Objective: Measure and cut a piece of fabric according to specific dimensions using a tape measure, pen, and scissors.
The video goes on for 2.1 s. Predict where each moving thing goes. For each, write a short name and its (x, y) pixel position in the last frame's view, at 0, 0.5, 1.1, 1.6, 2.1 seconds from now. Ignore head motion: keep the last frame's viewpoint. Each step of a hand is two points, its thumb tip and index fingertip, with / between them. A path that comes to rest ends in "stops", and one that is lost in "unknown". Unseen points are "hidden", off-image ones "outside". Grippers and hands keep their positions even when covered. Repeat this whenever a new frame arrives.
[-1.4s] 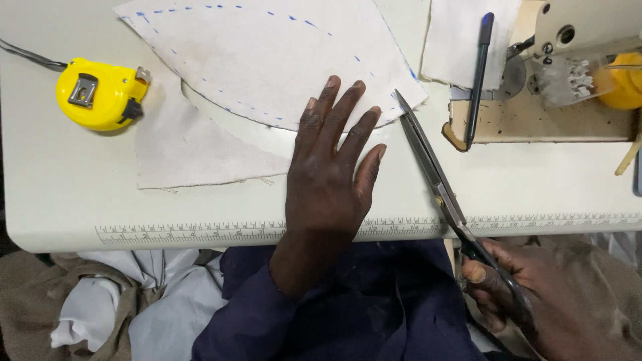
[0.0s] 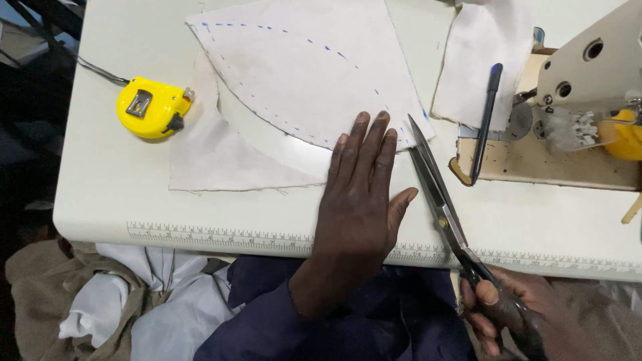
right hand: (473, 280)/(464, 303) (452, 293)/(450, 305) (450, 283)/(453, 311) (450, 285)/(456, 307) (465, 287)/(470, 310)

